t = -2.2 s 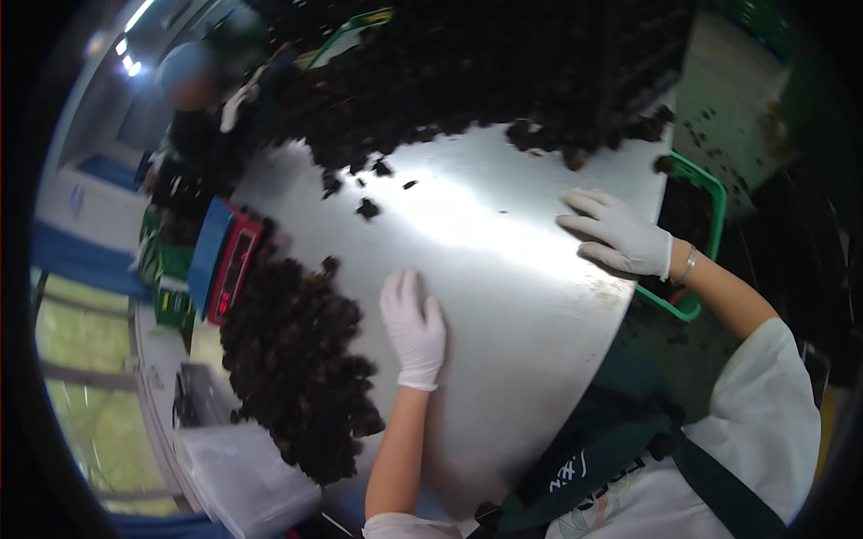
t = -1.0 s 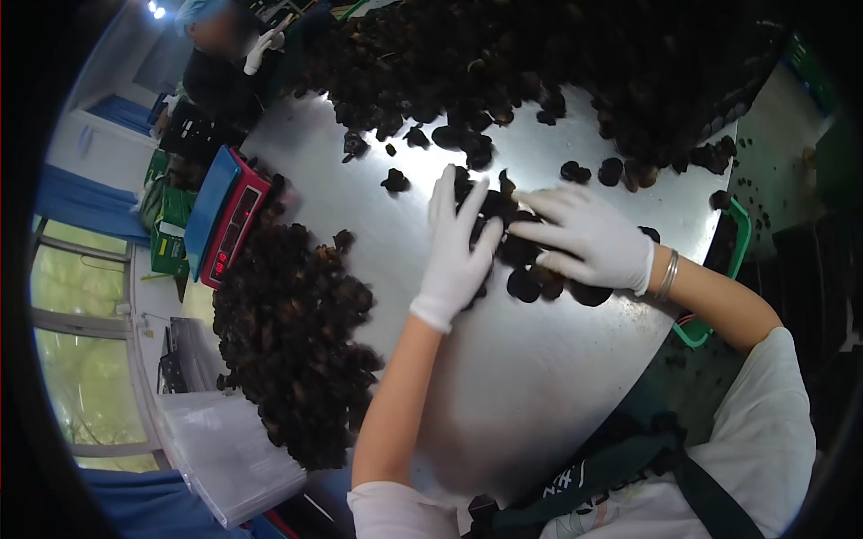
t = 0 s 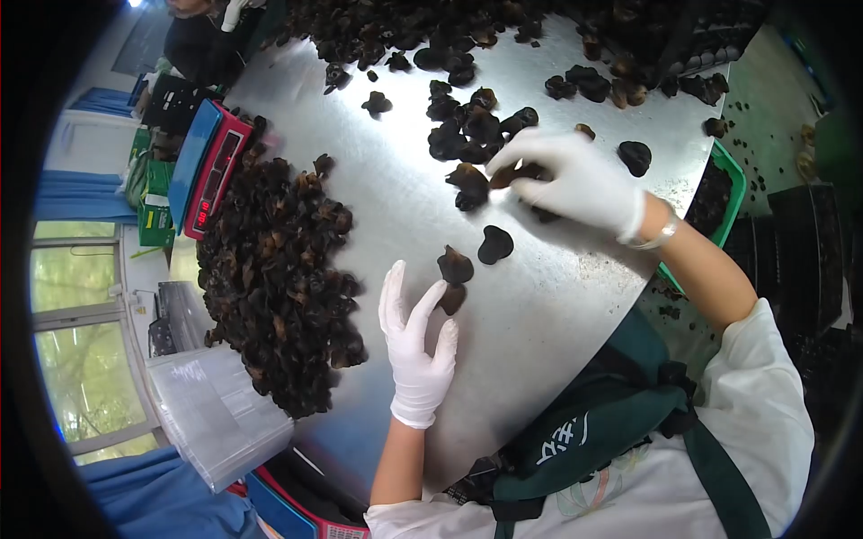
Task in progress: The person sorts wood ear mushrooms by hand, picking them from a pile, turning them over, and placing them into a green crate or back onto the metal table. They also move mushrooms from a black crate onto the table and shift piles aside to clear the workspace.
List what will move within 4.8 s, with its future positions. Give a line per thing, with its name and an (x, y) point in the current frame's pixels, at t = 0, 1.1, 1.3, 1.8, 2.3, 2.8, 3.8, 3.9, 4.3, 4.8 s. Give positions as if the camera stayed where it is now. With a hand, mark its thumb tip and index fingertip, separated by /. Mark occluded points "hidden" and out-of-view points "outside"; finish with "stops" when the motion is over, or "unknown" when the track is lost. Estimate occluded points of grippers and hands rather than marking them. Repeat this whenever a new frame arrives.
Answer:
lobed black mushroom: hidden (425, 151) (425, 151) (425, 160) (416, 183) (416, 183) (416, 183) (416, 183) (416, 183) hidden
small curled brown mushroom: hidden hidden (476, 255) (476, 255) hidden hidden (474, 275) (500, 276) hidden hidden
left hand: (447, 326)/(439, 287) (435, 272)/(392, 224) (450, 271)/(420, 215) (381, 287)/(355, 241) (473, 281)/(472, 239) (553, 194)/(535, 154) (468, 302)/(437, 255) (488, 305)/(454, 251) (539, 305)/(527, 251) (334, 230)/(324, 201)
right hand: (515, 184)/(493, 172) (459, 269)/(426, 249) (477, 212)/(449, 179) (459, 156)/(443, 138) (481, 99)/(485, 99) (569, 108)/(547, 90) (742, 172)/(739, 151) (685, 219)/(687, 182) (732, 193)/(728, 163) (539, 86)/(522, 49)

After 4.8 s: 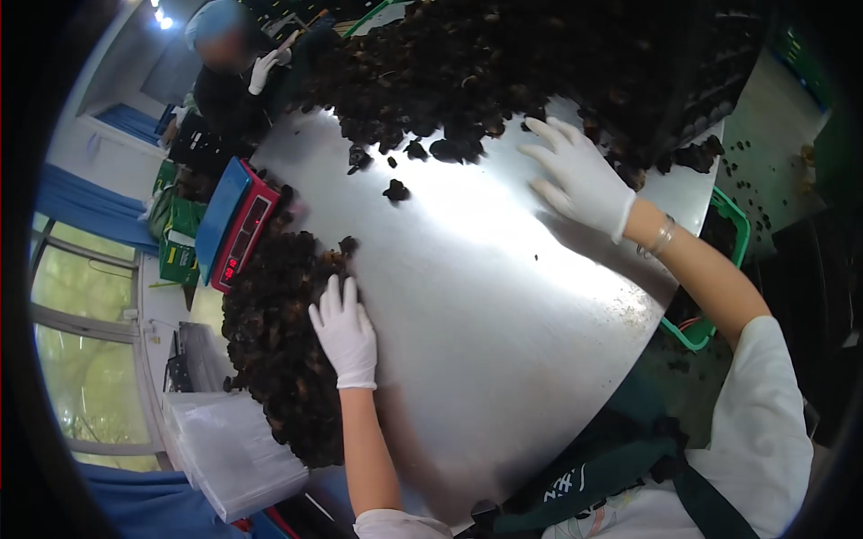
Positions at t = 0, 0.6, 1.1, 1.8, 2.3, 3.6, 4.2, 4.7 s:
left hand: (357, 307)/(348, 280) (349, 315)/(336, 292) (449, 269)/(415, 231) (414, 128)/(409, 119) (416, 319)/(385, 279) (450, 331)/(417, 290) (450, 336)/(419, 293) (454, 336)/(426, 298)
right hand: (540, 183)/(525, 146) (589, 176)/(593, 162) (663, 205)/(662, 184) (494, 100)/(495, 80) (571, 265)/(565, 253) (731, 215)/(732, 196) (515, 291)/(497, 272) (529, 240)/(529, 212)

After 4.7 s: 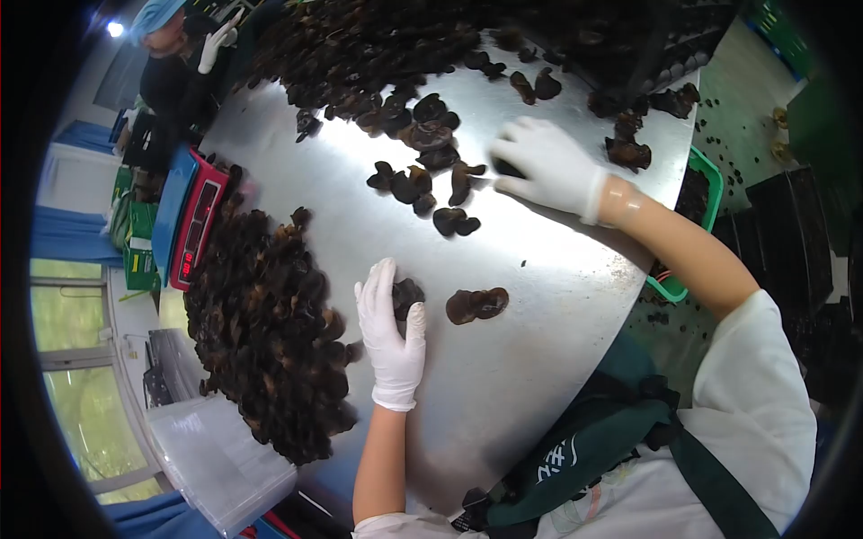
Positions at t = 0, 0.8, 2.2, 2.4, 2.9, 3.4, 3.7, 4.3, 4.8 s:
left hand: (424, 303)/(389, 264) (399, 299)/(382, 263) (389, 343)/(370, 312) (394, 341)/(371, 310) (400, 339)/(375, 309) (391, 337)/(370, 306) (379, 336)/(354, 308) (376, 344)/(353, 310) (388, 344)/(364, 311)
right hand: (499, 189)/(496, 159) (631, 146)/(621, 123) (444, 201)/(434, 189) (454, 233)/(441, 228) (433, 230)/(443, 215) (721, 145)/(721, 129) (531, 299)/(506, 278) (459, 358)/(459, 336) (713, 186)/(722, 169)

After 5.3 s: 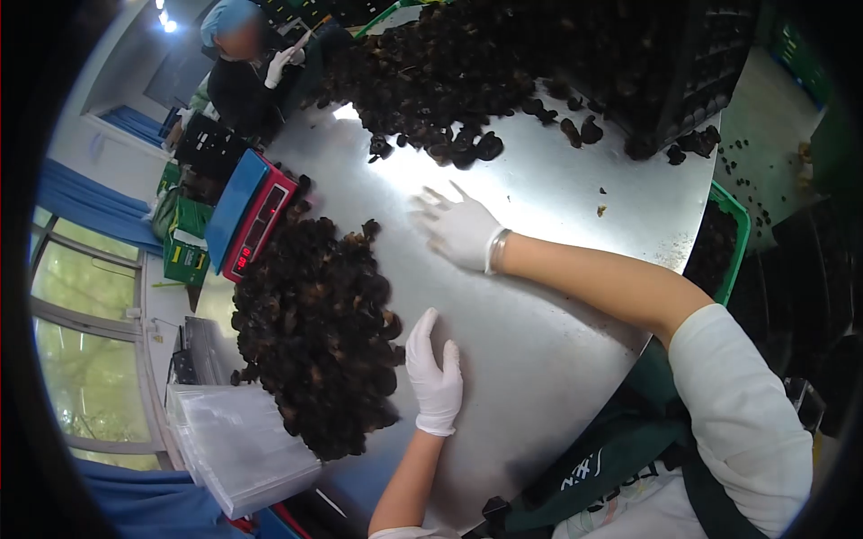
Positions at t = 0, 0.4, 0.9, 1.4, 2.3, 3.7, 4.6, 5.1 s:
oval dark brown mushroom: hidden hidden hidden hidden hidden (507, 354) (512, 340) (489, 384)
rounded black mushroom: hidden hidden hidden hidden hidden (539, 234) (539, 234) (521, 273)
left hand: (450, 345)/(433, 314) (453, 347)/(441, 314) (439, 229)/(407, 199) (451, 99)/(451, 93) (526, 288)/(499, 245) (472, 384)/(440, 351) (518, 349)/(507, 326) (576, 356)/(576, 327)
right hand: (432, 236)/(416, 207) (725, 215)/(728, 185) (507, 84)/(505, 62) (477, 64)/(478, 76) (621, 232)/(613, 186) (595, 290)/(575, 276) (543, 362)/(521, 339) (519, 284)/(502, 272)

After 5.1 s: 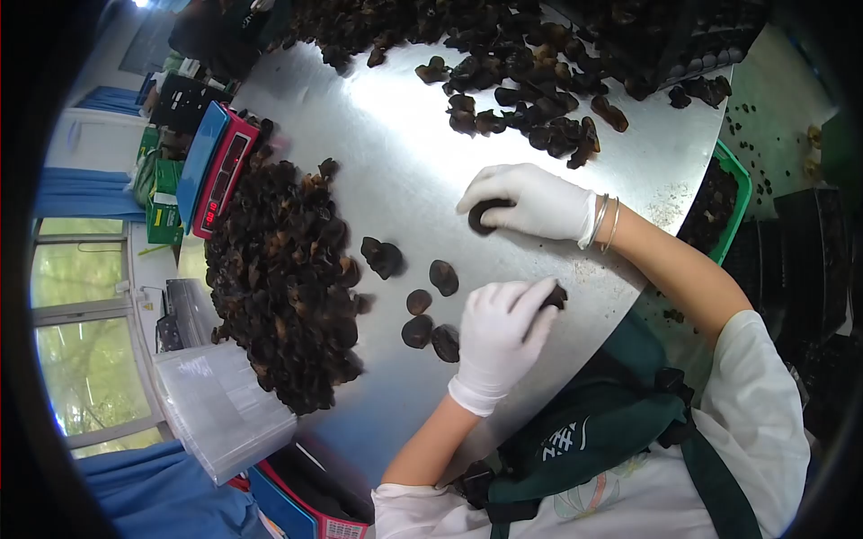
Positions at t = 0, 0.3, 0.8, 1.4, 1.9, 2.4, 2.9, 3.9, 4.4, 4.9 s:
curled black mushroom: (554, 296) (616, 295) (616, 295) hidden hidden hidden hidden hidden hidden hidden
left hand: (548, 315)/(549, 283) (480, 276)/(471, 228) (463, 248)/(466, 231) (451, 244)/(444, 215) (494, 173)/(498, 129) (458, 244)/(436, 193) (412, 237)/(394, 203) (441, 195)/(414, 158) (460, 227)/(465, 219) (462, 153)/(454, 105)
right hand: (484, 228)/(465, 213) (521, 171)/(502, 170) (488, 327)/(482, 262) (602, 168)/(606, 120) (630, 130)/(625, 97) (548, 212)/(525, 158) (543, 126)/(539, 93) (505, 58)/(498, 36) (548, 157)/(535, 134) (513, 94)/(495, 61)

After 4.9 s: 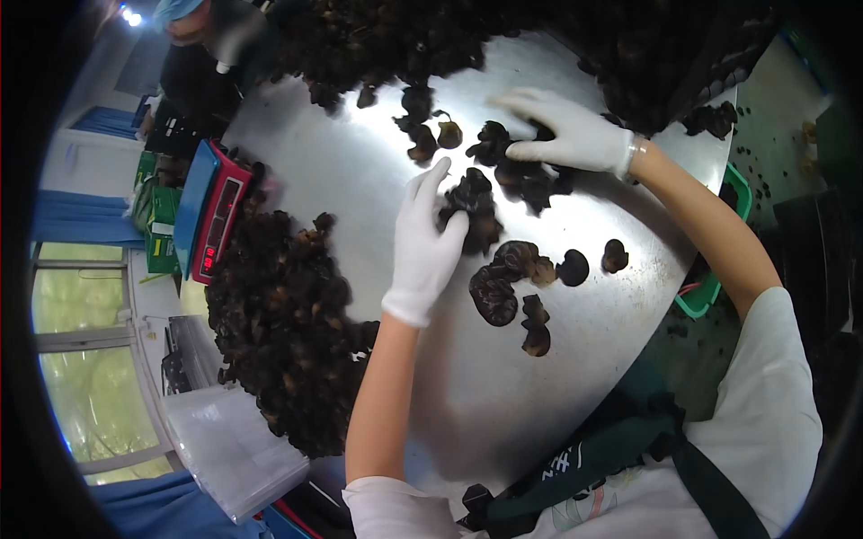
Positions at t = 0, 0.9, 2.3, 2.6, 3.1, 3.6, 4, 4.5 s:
large brown wood ear mushroom: (494, 296) (514, 263) (518, 393) (518, 393) (521, 408) hidden hidden hidden
cupped dark brown mushroom: hidden (623, 246) (596, 333) (589, 335) (602, 341) hidden hidden hidden
large folded black mushroom: hidden hidden hidden (620, 257) (620, 257) (620, 257) (620, 257) (588, 238)
left hand: (462, 215)/(451, 162) (516, 287)/(507, 253) (502, 401)/(515, 340) (489, 388)/(520, 343) (520, 394)/(533, 356) (350, 363)/(328, 329) (512, 305)/(516, 262) (502, 223)/(502, 206)
right hand: (514, 147)/(493, 107) (631, 254)/(618, 237) (610, 344)/(562, 302) (643, 289)/(564, 301) (648, 332)/(582, 305) (696, 239)/(690, 218) (629, 253)/(619, 202) (600, 233)/(589, 215)

